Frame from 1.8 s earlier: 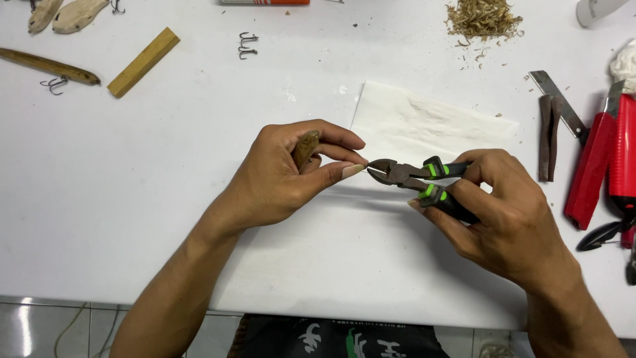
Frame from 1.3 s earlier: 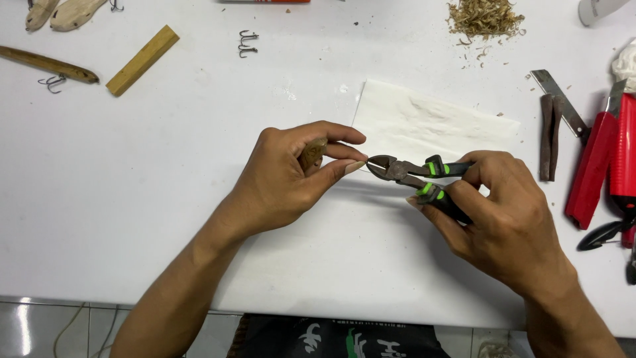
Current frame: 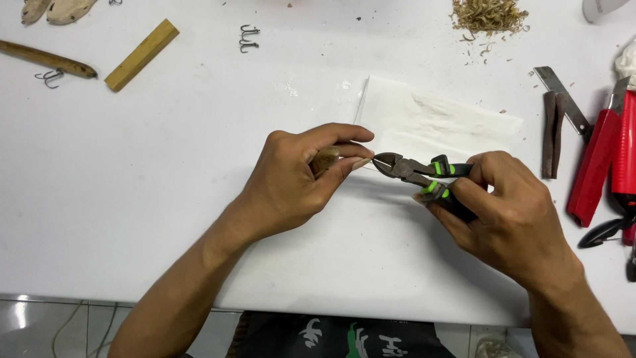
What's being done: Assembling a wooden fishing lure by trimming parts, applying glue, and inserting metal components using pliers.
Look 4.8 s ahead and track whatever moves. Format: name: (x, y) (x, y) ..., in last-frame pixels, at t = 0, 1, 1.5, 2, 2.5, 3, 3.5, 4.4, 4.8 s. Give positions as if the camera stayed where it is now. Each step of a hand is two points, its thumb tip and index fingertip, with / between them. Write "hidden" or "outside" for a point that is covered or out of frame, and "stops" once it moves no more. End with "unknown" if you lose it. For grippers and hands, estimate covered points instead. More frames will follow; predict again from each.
green and black cutting pliers: (417, 172) (424, 176) (421, 179) (419, 181) (419, 183) (420, 188) (414, 187) (401, 190) (399, 190)
carved wooden lure body: (323, 160) (306, 138) (304, 140) (305, 139) (304, 140) (307, 142) (319, 157) (342, 178) (350, 177)
small metal eyelet pin: (373, 158) hidden hidden hidden hidden (379, 174) (374, 170) (363, 170) (361, 172)
left hand: (360, 160)/(369, 137) (372, 154)/(363, 146) (369, 157)/(360, 141) (370, 159)/(360, 141) (372, 160)/(362, 144) (363, 144)/(362, 155) (312, 102)/(373, 164) (355, 145)/(350, 192) (358, 148)/(356, 197)
right hand: (426, 197)/(468, 201) (424, 194)/(466, 204) (421, 193)/(464, 206) (421, 203)/(467, 208) (416, 198)/(471, 167) (427, 189)/(446, 178) (414, 193)/(438, 189) (405, 205)/(431, 194) (403, 205)/(427, 194)

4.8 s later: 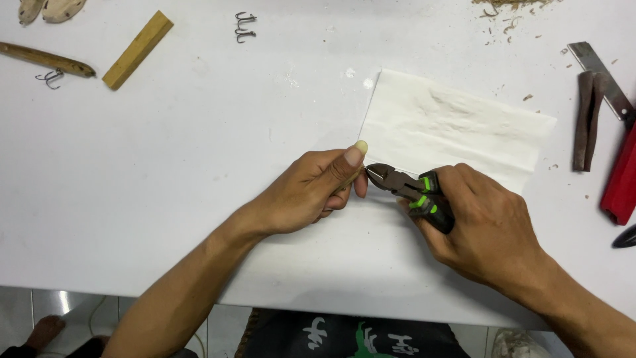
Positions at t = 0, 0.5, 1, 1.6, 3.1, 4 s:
green and black cutting pliers: (407, 188) (407, 187) (401, 191) (400, 197) stops
carved wooden lure body: (351, 178) hidden hidden (347, 185) (345, 190) (341, 191)
small metal eyelet pin: (366, 168) hidden hidden (359, 182) stops
left hand: (358, 147)/(358, 199) (362, 153)/(351, 202) (352, 153)/(332, 204) (379, 207)/(338, 202) (372, 208)/(335, 208) (379, 209)/(332, 207)
right hand: (412, 205)/(439, 192) (425, 206)/(445, 189) (427, 211)/(444, 197) (433, 210)/(445, 201) (421, 210)/(433, 187) (430, 217)/(440, 183)

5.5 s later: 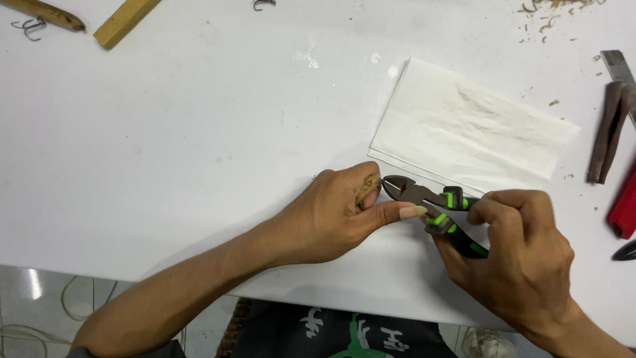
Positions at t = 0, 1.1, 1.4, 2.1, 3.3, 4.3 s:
green and black cutting pliers: (426, 199) (419, 200) (425, 201) (437, 204) (433, 199) (438, 205)
carved wooden lure body: (367, 189) (368, 189) (370, 190) (344, 169) (344, 166) (366, 189)
small metal eyelet pin: (382, 179) hidden hidden hidden hidden (394, 186)
left hand: (415, 210)/(357, 207) (410, 208)/(360, 208) (415, 210)/(362, 208) (389, 169)/(369, 193) (385, 168)/(358, 191) (414, 217)/(380, 210)
right hand: (444, 217)/(482, 215) (438, 211)/(449, 180) (444, 210)/(454, 181) (457, 210)/(481, 229) (451, 210)/(491, 187) (450, 208)/(470, 197)

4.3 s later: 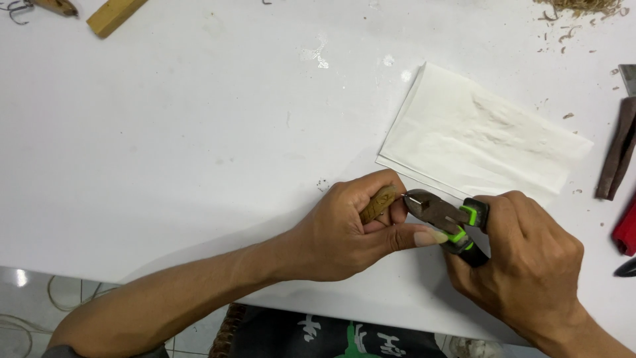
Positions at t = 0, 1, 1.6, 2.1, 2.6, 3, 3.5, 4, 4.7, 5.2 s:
left hand: (430, 237)/(393, 226) (421, 231)/(372, 220) (423, 224)/(368, 219) (423, 231)/(369, 223) (419, 247)/(375, 228) (421, 246)/(376, 226) (420, 242)/(379, 226) stops
right hand: (460, 221)/(482, 211) (466, 223)/(481, 220) (467, 215)/(481, 207) (469, 216)/(486, 209) (478, 228)/(499, 225) (484, 234)/(502, 227) (487, 230)/(503, 225) (497, 222)/(506, 229) (490, 229)/(505, 229) (491, 228)/(510, 227)

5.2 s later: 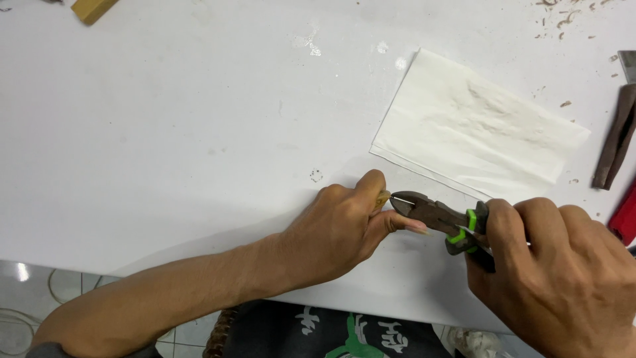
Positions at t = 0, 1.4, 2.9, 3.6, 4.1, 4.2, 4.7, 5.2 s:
left hand: (414, 230)/(373, 215) (416, 234)/(373, 220) (423, 241)/(371, 224) stops
right hand: (487, 218)/(506, 217) (486, 215)/(496, 203) (445, 240)/(485, 264) (440, 238)/(479, 264) (439, 238)/(481, 266) (439, 239)/(479, 263) (443, 237)/(491, 238) (421, 251)/(453, 195)

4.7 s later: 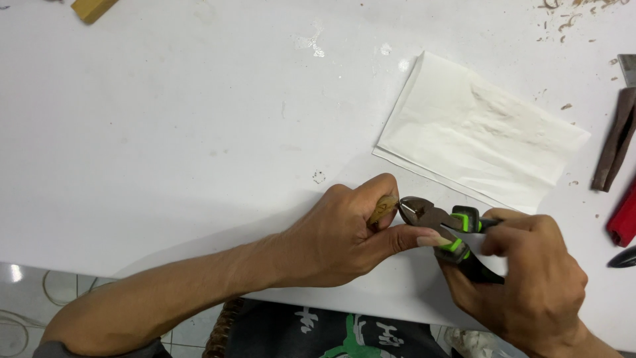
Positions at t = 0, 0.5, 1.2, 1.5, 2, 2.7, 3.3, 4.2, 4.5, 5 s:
green and black cutting pliers: (444, 224) (441, 224) (437, 228) (437, 230) (437, 226) (432, 229) (436, 231) stops
left hand: (427, 245)/(378, 227) (426, 244)/(379, 228) (426, 245)/(376, 228) (426, 254)/(377, 226) (424, 249)/(378, 224) (424, 253)/(379, 223) (426, 250)/(383, 234) (430, 256)/(385, 232) stops
right hand: (445, 239)/(493, 240) (423, 253)/(456, 197) (436, 239)/(443, 220) (443, 238)/(449, 222) (449, 245)/(456, 220) (442, 254)/(452, 225) (450, 250)/(457, 227) (450, 255)/(460, 228) (446, 258)/(456, 236) (445, 258)/(458, 235)

